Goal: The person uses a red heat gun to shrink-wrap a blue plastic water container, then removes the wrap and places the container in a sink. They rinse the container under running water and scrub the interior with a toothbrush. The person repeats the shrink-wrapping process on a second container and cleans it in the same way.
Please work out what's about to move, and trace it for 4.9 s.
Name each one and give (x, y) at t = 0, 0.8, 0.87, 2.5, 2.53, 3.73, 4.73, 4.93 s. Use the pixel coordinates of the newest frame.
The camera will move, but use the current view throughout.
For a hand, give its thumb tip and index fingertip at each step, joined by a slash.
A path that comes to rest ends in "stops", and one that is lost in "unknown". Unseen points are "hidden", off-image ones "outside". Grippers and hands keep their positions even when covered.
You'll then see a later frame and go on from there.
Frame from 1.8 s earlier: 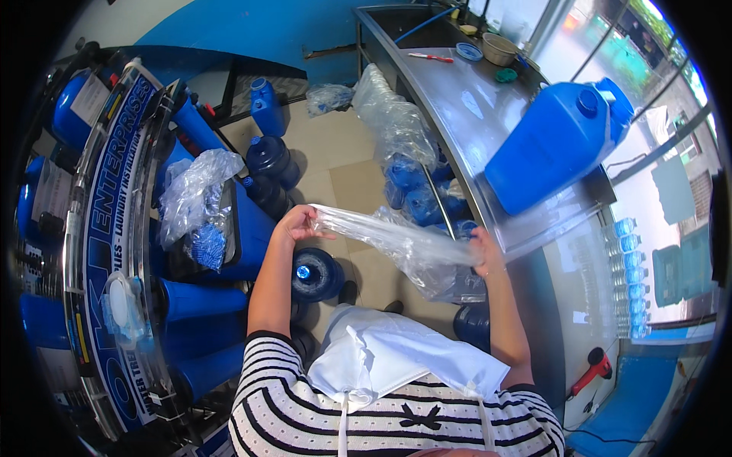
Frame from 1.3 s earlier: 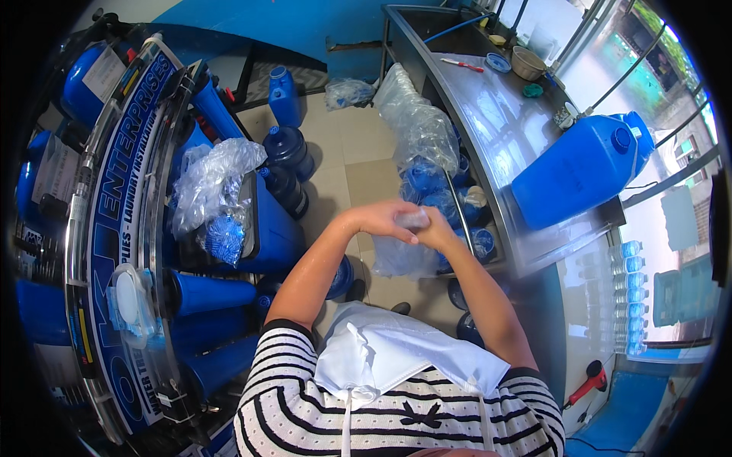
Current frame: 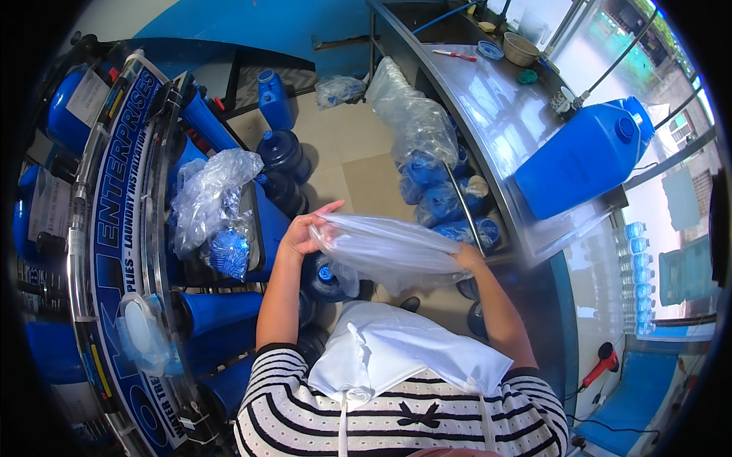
blue open-mouth water container: (581, 158) (581, 158) (581, 158) (657, 163) (655, 172) (592, 260) (623, 212) (620, 213)
clear plastic bag: (387, 249) (419, 223) (416, 226) (522, 234) (524, 232) (564, 150) (630, 219) (618, 223)
left hand: (318, 224)/(336, 209) (352, 241)/(353, 212) (354, 256)/(353, 232) (515, 147)/(515, 152) (516, 149)/(516, 154) (626, 184)/(640, 179) (537, 250)/(549, 251) (551, 223)/(568, 201)
right hand: (447, 253)/(453, 244) (477, 259)/(485, 243) (473, 276)/(482, 260) unknown

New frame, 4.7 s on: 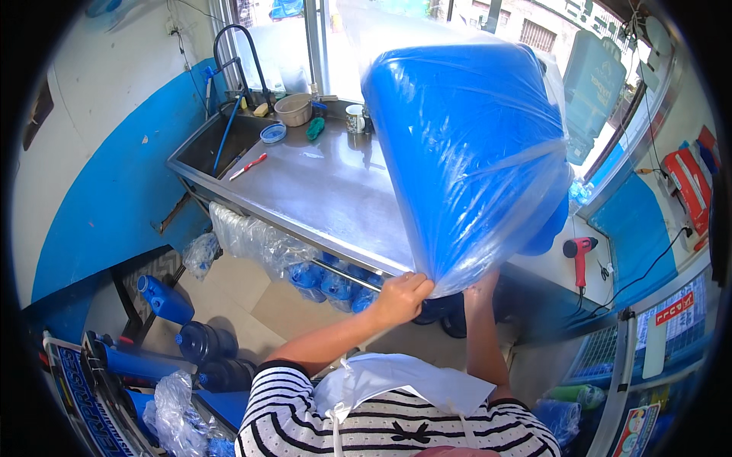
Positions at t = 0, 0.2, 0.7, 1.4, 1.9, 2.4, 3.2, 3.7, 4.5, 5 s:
blue open-mouth water container: (471, 160) (470, 163) (423, 143) (405, 149) (414, 163) (414, 163) (414, 163) (414, 163) (411, 151) (411, 139)
clear plastic bag: (475, 171) (473, 177) (418, 158) (389, 187) (413, 191) (413, 191) (413, 191) (413, 191) (405, 191) (412, 197)
left hand: (413, 288)/(422, 282) (400, 265)/(397, 235) (369, 227)/(381, 209) (388, 217)/(409, 217) (428, 330)/(443, 330) (492, 412)/(496, 417) outside (522, 419)/(533, 419) (406, 114)/(390, 100) (398, 122)/(382, 119)
right hand: (489, 253)/(483, 241) (487, 245)/(480, 234) (489, 233)/(497, 216) (412, 88)/(420, 101) (487, 324)/(492, 306) outside unknown

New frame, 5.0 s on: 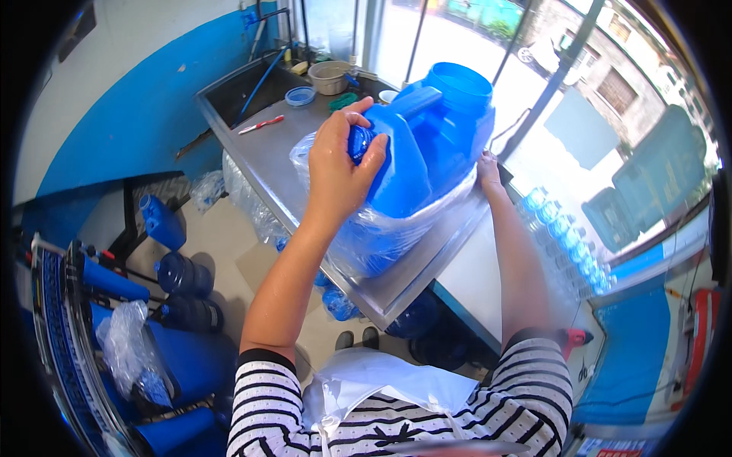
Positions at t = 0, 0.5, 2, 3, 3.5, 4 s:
blue open-mouth water container: (412, 160) (407, 155) (296, 141) (199, 80) (227, 47) (237, 57)
clear plastic bag: (383, 234) (392, 228) (275, 185) (191, 76) (222, 47) (232, 54)
left hand: (383, 140)/(362, 130) (382, 140)/(364, 128) (233, 261)/(237, 249) (154, 77)/(160, 73) (186, 26)/(191, 24) (198, 28)/(203, 25)
right hand: (472, 167)/(472, 148) (469, 145)/(464, 131) (309, 55)/(314, 51) (237, 96)/(248, 91) (249, 96)/(263, 94) (258, 107)/(273, 105)

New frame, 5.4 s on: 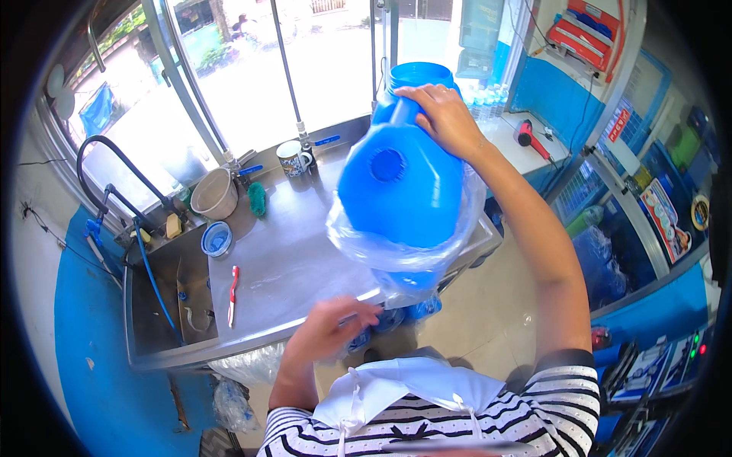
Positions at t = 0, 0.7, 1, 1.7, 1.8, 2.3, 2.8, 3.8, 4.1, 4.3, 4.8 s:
blue open-mouth water container: (404, 183) (433, 148) (436, 147) (435, 145) (433, 142) (433, 159) stops
clear plastic bag: (403, 251) (477, 194) (482, 178) (410, 184) (398, 177) (424, 182) stops
blue water container with white-rimmed lid: outside outside outside outside outside outside outside outside outside (168, 435) (116, 336)
left hand: (365, 324)/(373, 309) (479, 169)/(433, 134) (486, 165)/(446, 135) (490, 173)/(466, 139) (482, 216)/(468, 189) (382, 416)/(367, 413) (296, 450)/(291, 449) outside outside outside (116, 387)/(114, 384)
right hand: (413, 117)/(401, 92) (402, 108)/(395, 98) (395, 122)/(388, 117) (501, 85)/(493, 75) (541, 130)/(533, 123) (371, 426)/(357, 435) (249, 438)/(242, 441) (242, 445)/(243, 440) (263, 422)/(265, 415) (273, 411)/(276, 404) (191, 327)/(185, 321)

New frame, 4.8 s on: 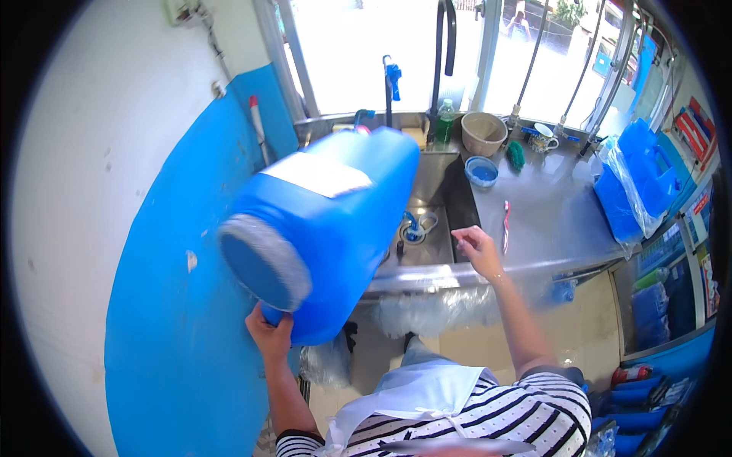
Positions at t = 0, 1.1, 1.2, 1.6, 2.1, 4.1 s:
blue water container with white-rimmed lid: (320, 228) (384, 191) (381, 191) (386, 189) (394, 186) (399, 187)
green dish soap bottle: (444, 123) (451, 125) (453, 126) (425, 151) (426, 156) (442, 117)
yellow sponge: (416, 137) (416, 137) (416, 137) (416, 137) (416, 137) (404, 184)
left hand: (287, 308)/(281, 303) (381, 188)/(374, 194) (379, 186)/(373, 195) (383, 180)/(380, 186) (390, 179)/(387, 182) (395, 182)/(391, 185)
right hand: (460, 243)/(455, 235) (444, 130)/(461, 121) (444, 131)/(459, 124) (431, 162)/(423, 151) (428, 172)/(418, 163) (411, 214)/(400, 197)

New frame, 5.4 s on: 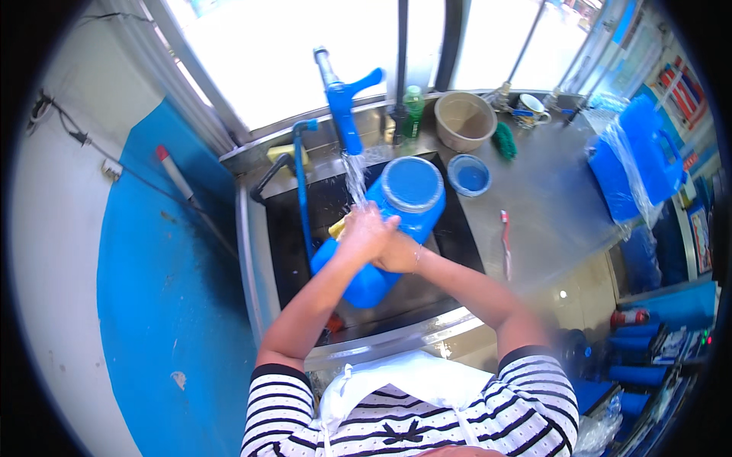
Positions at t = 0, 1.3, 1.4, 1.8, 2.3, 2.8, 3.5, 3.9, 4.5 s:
blue water container with white-rimmed lid: (380, 232) (338, 244) (337, 243) (352, 253) (355, 257) (332, 246) (329, 252) (336, 254) (347, 256)
yellow sponge: (340, 227) (374, 277) (358, 253) (394, 190) (365, 231) (391, 227) (363, 210) (336, 193) hidden
left hand: (393, 220)/(368, 206) (302, 224)/(296, 232) (306, 221)/(299, 230) (341, 255)/(330, 252) (337, 230)/(326, 205) (309, 199)/(300, 211) (308, 216)/(297, 225) (333, 222)/(318, 223) (357, 240)/(338, 232)
right hand: (366, 261)/(355, 245) (367, 280)/(376, 266) (351, 276)/(361, 252) (398, 199)/(393, 194) (379, 235)/(369, 234) (386, 239)/(380, 240) (376, 210)/(370, 204) (345, 207)/(339, 197) (396, 221)/(397, 228)

